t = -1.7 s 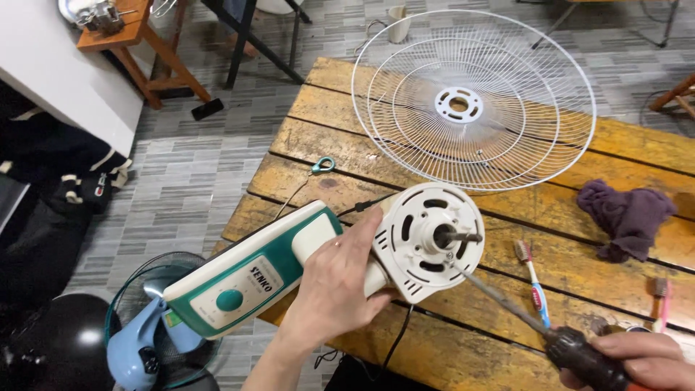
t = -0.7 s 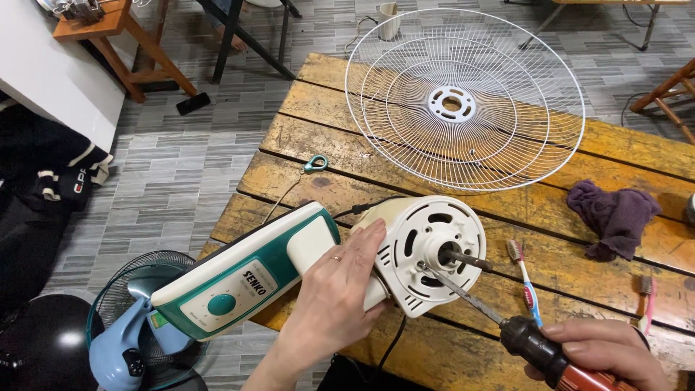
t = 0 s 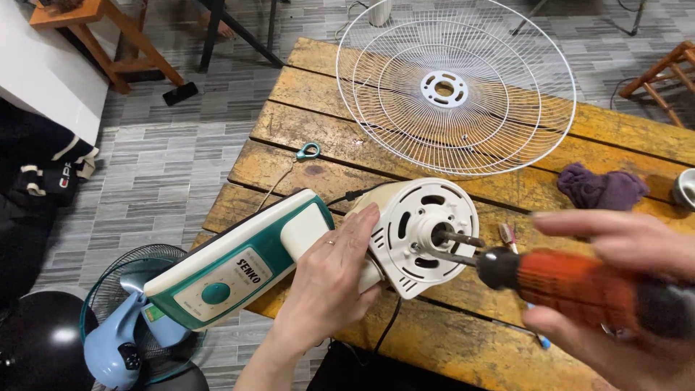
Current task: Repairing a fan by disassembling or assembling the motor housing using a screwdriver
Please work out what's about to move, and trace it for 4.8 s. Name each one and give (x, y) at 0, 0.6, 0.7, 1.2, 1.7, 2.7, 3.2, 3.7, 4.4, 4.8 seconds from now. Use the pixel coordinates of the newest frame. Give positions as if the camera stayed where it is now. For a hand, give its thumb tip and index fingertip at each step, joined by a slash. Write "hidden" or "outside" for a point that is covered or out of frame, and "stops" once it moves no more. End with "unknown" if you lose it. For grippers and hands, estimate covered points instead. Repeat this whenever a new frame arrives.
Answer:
screwdriver with red and black handle: (554, 279) (574, 306) (571, 301) (556, 280) (559, 292) (526, 201) (510, 203) (534, 257) (555, 303) (555, 285)
white and teal Senko fan body with motor: (304, 243) (303, 240) (303, 241) (303, 239) (304, 238) (304, 240) (301, 242) (295, 243) (320, 237) (307, 238)
left hand: (376, 282)/(372, 213) (383, 286)/(371, 204) (381, 285)/(370, 205) (380, 279)/(370, 204) (380, 278)/(368, 204) (379, 282)/(367, 202) (381, 281)/(365, 204) (394, 281)/(397, 212) (420, 227)/(415, 226) (405, 224)/(406, 218)
right hand: (527, 325)/(590, 250) (659, 360)/(673, 319) (656, 347)/(668, 310) (638, 330)/(648, 285) (614, 337)/(621, 287) (527, 240)/(561, 138) (511, 234)/(531, 158) unknown

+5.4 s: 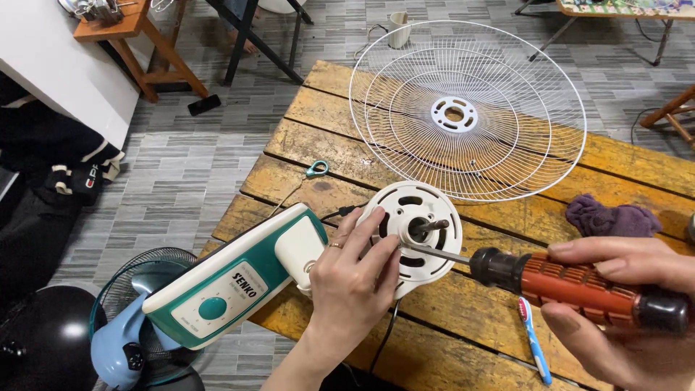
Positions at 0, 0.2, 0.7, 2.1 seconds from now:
screwdriver with red and black handle: (538, 278) (538, 277) (521, 300) (512, 243)
right hand: (543, 307)/(612, 270) (549, 309)/(613, 273) (573, 360)/(591, 325) (517, 282)/(543, 204)

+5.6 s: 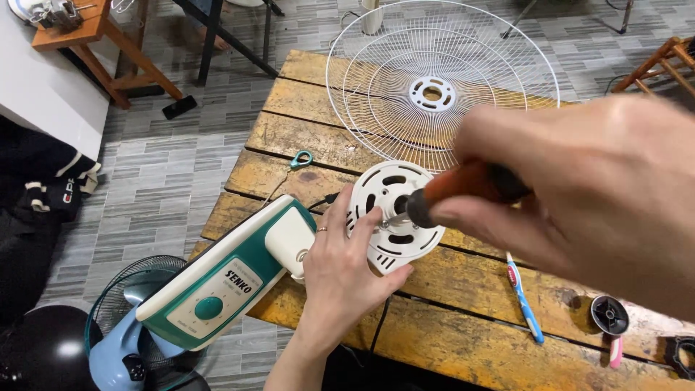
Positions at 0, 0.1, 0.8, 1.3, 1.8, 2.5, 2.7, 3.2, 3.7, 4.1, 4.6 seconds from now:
screwdriver with red and black handle: (445, 193) (451, 184) (445, 183) (454, 187) (457, 213) (483, 212) (476, 201) (503, 186) (544, 201) (491, 173) (486, 191)
right hand: (425, 206)/(497, 174) (432, 223)/(458, 114) (470, 204)/(425, 113) (449, 205)/(467, 148) (483, 232)/(450, 176) (501, 246)/(483, 201) (465, 228)/(499, 200) (493, 222)/(498, 166) (519, 225)/(510, 172) (470, 201)/(496, 139) (453, 220)/(475, 155)

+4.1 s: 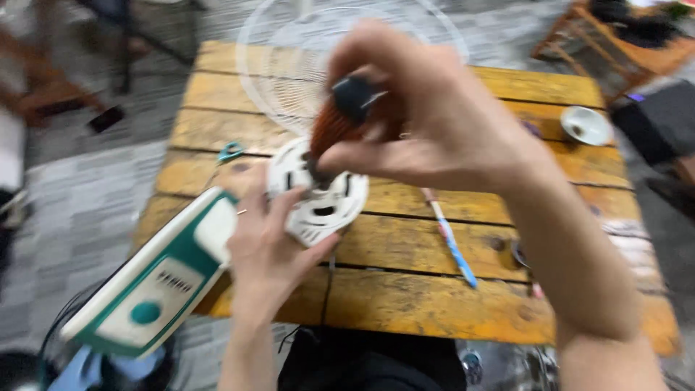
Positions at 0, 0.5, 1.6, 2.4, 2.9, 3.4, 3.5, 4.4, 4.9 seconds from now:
screwdriver with red and black handle: (337, 128) (337, 146) (366, 163) (549, 70) (465, 117) (436, 115) (434, 112) (433, 105) (407, 173)
left hand: (334, 239)/(304, 193) (337, 243)/(303, 194) (342, 251)/(304, 196) (346, 247)/(306, 199) (342, 234)/(289, 176) (337, 257)/(283, 217) (337, 277)/(286, 243) (393, 274)/(390, 262) (367, 245)/(381, 237)
right hand: (328, 158)/(329, 95) (317, 179)/(318, 113) (360, 159)/(377, 117) outside (416, 119)/(413, 121) (395, 113)/(389, 115) (394, 112)/(389, 117) (388, 120)/(386, 119) (408, 171)/(399, 169)

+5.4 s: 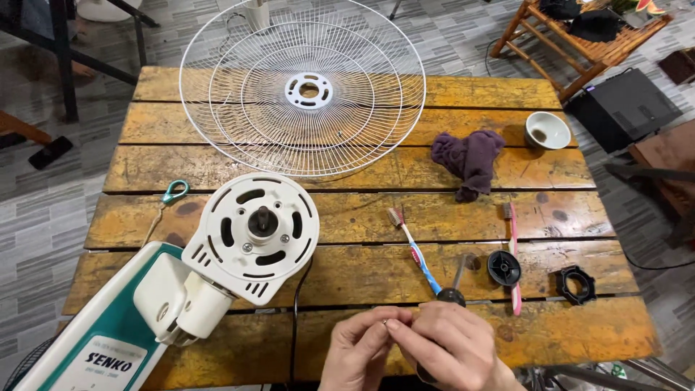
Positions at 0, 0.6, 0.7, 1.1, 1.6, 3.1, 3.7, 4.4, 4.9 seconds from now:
screwdriver with red and black handle: (451, 298) (492, 379) (495, 385) (474, 339) (495, 316) (428, 345) (433, 347) (430, 349) (429, 355)
small metal screw: (384, 321) (376, 296) (377, 295) (370, 290) (387, 282) (387, 265) (391, 272) (392, 278) (394, 285)
left hand: (388, 327)/(400, 315) (385, 302)/(384, 295) (383, 300)/(383, 294) (376, 296)/(375, 286) (382, 283)/(386, 278) (382, 263)/(394, 259) (386, 268)/(396, 264) (389, 283)/(403, 269) (395, 291)/(406, 282)

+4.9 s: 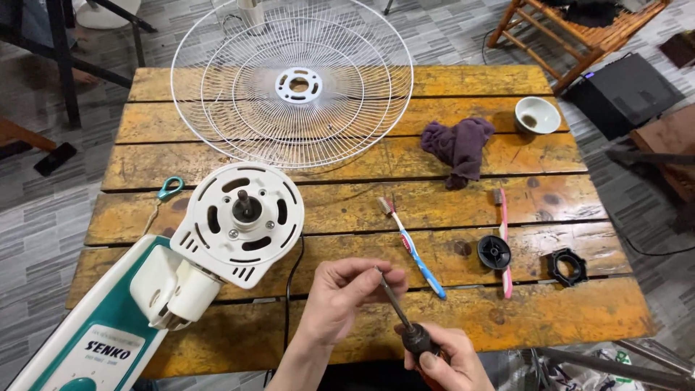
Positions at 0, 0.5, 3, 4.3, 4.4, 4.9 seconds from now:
screwdriver with red and black handle: (415, 338) (409, 334) (411, 165) (324, 154) (322, 155) (310, 159)
white and teal Senko fan body with motor: (155, 287) (155, 287) (140, 285) (147, 291) stops
small metal screw: (378, 269) (377, 270) (295, 194) (220, 211) (219, 210) (211, 210)
left hand: (379, 275)/(390, 267) (378, 280)/(390, 262) (225, 264)/(170, 220) (254, 267)/(212, 230) stops
right hand: (422, 356)/(395, 330) (416, 352)/(393, 324) (253, 273)/(233, 227) (344, 143)/(342, 110) (342, 144)/(340, 111) (324, 163)/(317, 125)

